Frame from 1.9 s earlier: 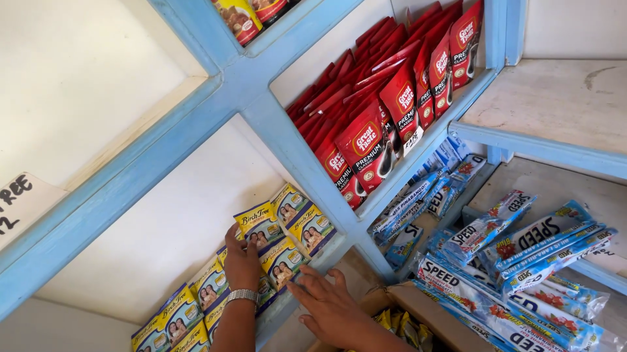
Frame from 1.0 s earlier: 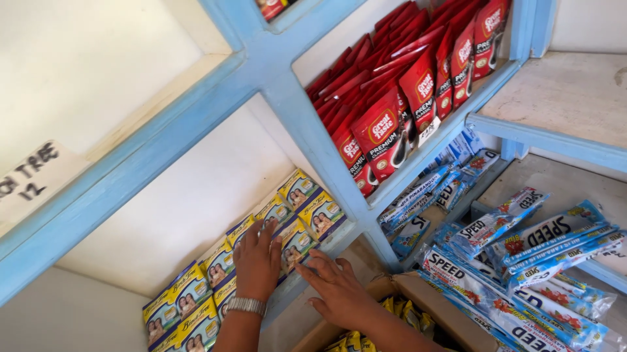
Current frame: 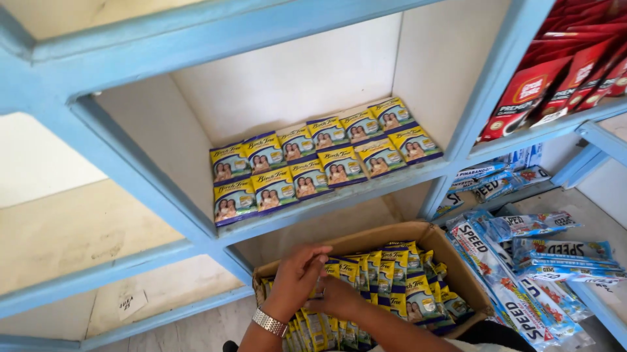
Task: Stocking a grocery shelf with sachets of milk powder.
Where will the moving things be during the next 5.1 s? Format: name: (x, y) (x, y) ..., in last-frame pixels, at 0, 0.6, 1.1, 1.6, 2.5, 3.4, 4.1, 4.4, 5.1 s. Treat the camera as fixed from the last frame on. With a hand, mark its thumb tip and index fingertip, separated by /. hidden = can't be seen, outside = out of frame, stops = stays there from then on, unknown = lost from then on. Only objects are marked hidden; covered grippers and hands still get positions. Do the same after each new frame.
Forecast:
yellow Birch Tree twin sachet: hidden (332, 291) (352, 248) (337, 213) (239, 164) (240, 163) (238, 174) (230, 179) (219, 179)
left hand: (322, 259)/(328, 250) (321, 268)/(326, 259) (324, 265)/(327, 252) (311, 251)/(310, 232) (236, 218)/(226, 207) (238, 220)/(233, 203) (241, 225)/(235, 205) (238, 226)/(235, 208) (247, 225)/(248, 212)
right hand: (309, 307)/(313, 294) (341, 298)/(331, 284) (363, 259)/(362, 237) (360, 201)/(357, 201) (256, 142)/(257, 142) (258, 143)/(259, 142) (256, 151)/(258, 145) (221, 176)/(221, 161) (240, 180)/(230, 175)

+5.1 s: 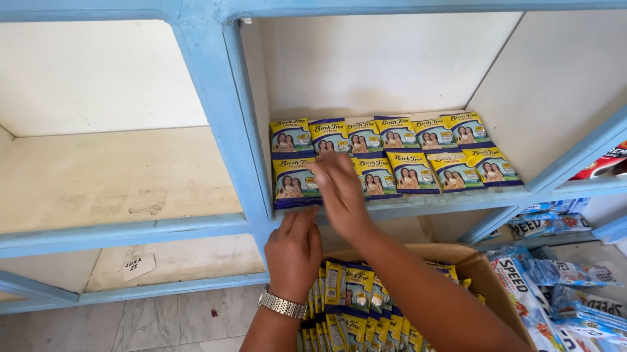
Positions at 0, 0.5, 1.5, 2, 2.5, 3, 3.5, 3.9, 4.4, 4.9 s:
yellow Birch Tree twin sachet: hidden hidden (404, 249) (412, 232) (358, 174) (333, 160) (329, 167) stops
left hand: (311, 223)/(315, 210) (332, 241)/(338, 226) (361, 272)/(365, 259) (373, 272)/(375, 251) (335, 224)/(329, 201) (327, 207)/(321, 194) (326, 208)/(326, 193) (320, 217)/(319, 204) (304, 218)/(305, 209) (306, 223)/(306, 213)
right hand: (320, 175)/(308, 167) (318, 306)/(336, 288) (435, 239)/(424, 224) (443, 217)/(433, 208) (377, 151)/(376, 152) (343, 133)/(343, 136) (316, 162)/(313, 151) (308, 164)/(309, 147) (321, 216)/(321, 166) (319, 211)/(323, 169)

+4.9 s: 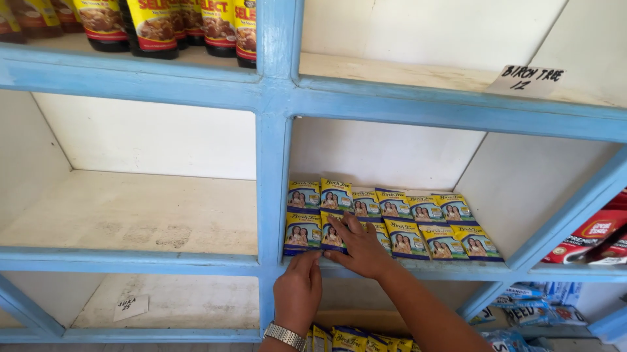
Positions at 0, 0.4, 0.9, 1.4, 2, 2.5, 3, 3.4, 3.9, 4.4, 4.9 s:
yellow Birch Tree twin sachet: hidden hidden (338, 348) (382, 331) (386, 329) (412, 308) (411, 288) (403, 274) (391, 241) (383, 222) (382, 214)
left hand: (315, 262)/(316, 254) (320, 260)/(323, 250) (335, 273)/(340, 262) (359, 295)/(361, 282) (380, 310)/(378, 306) (388, 320)/(389, 301) (385, 314)/(383, 284) (371, 314)/(381, 288) (367, 285)/(368, 263) (362, 269)/(366, 253) (370, 257)/(371, 240)
right hand: (326, 255)/(332, 217) (338, 299)/(340, 283) outside/(341, 342) (401, 327)/(389, 311) (395, 316)/(391, 307) (436, 290)/(427, 287) (436, 282)/(433, 273) (426, 265)/(423, 262) (413, 230)/(412, 225) (402, 206)/(398, 202) (394, 198)/(391, 196)

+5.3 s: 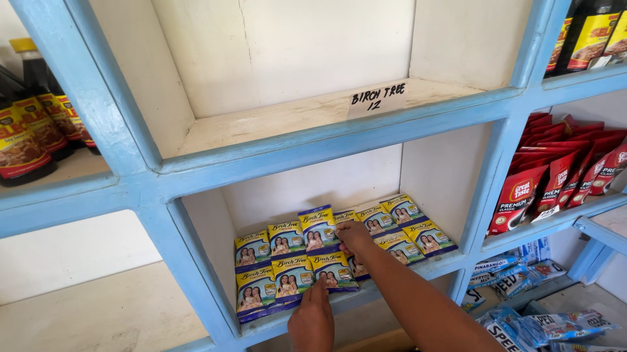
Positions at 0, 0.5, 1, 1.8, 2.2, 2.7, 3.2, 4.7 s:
left hand: (326, 293)/(321, 275) (325, 299)/(323, 279) (321, 307)/(320, 289) (309, 315)/(301, 285) (321, 311)/(318, 289) (355, 345)/(357, 329) outside/(352, 339) (362, 346)/(361, 347)
right hand: (336, 232)/(335, 228) (311, 251)/(309, 237) (308, 249)/(306, 236) (278, 264)/(276, 240) (306, 260)/(297, 247) outside outside (404, 336)/(395, 337)

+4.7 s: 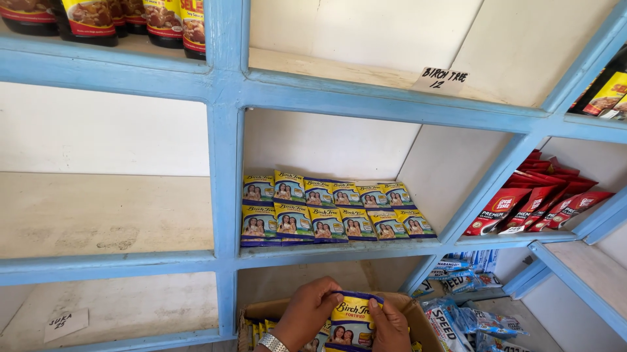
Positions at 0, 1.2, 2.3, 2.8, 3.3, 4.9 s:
yellow Birch Tree twin sachet: (350, 334) (384, 291) (357, 191) (351, 191) (348, 201) (345, 194)
left hand: (341, 296)/(339, 298) (351, 317)/(351, 302) (341, 231)/(338, 215) (343, 228)/(342, 216) (344, 231)/(344, 221) (311, 254)/(316, 245)
right hand: (373, 300)/(364, 300) (404, 279)/(395, 273) (368, 175)/(367, 179) (355, 178)/(359, 184) (349, 189)/(350, 193) (342, 339)/(341, 324)

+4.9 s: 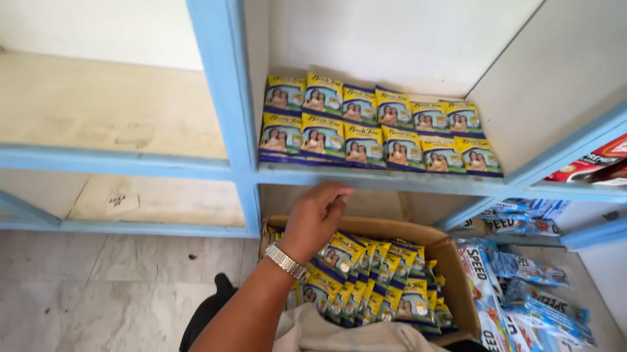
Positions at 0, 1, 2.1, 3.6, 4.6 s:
yellow Birch Tree twin sachet: hidden (348, 273) (380, 245) (375, 269) (404, 217)
left hand: (339, 200)/(346, 191) (347, 225)/(352, 218) (377, 242)/(379, 227) (379, 227)/(378, 231) (369, 234)/(370, 202)
right hand: (351, 350)/(354, 329) (361, 257)/(364, 259) (382, 245)/(381, 232) (413, 234)/(402, 231) (424, 212)/(420, 205)

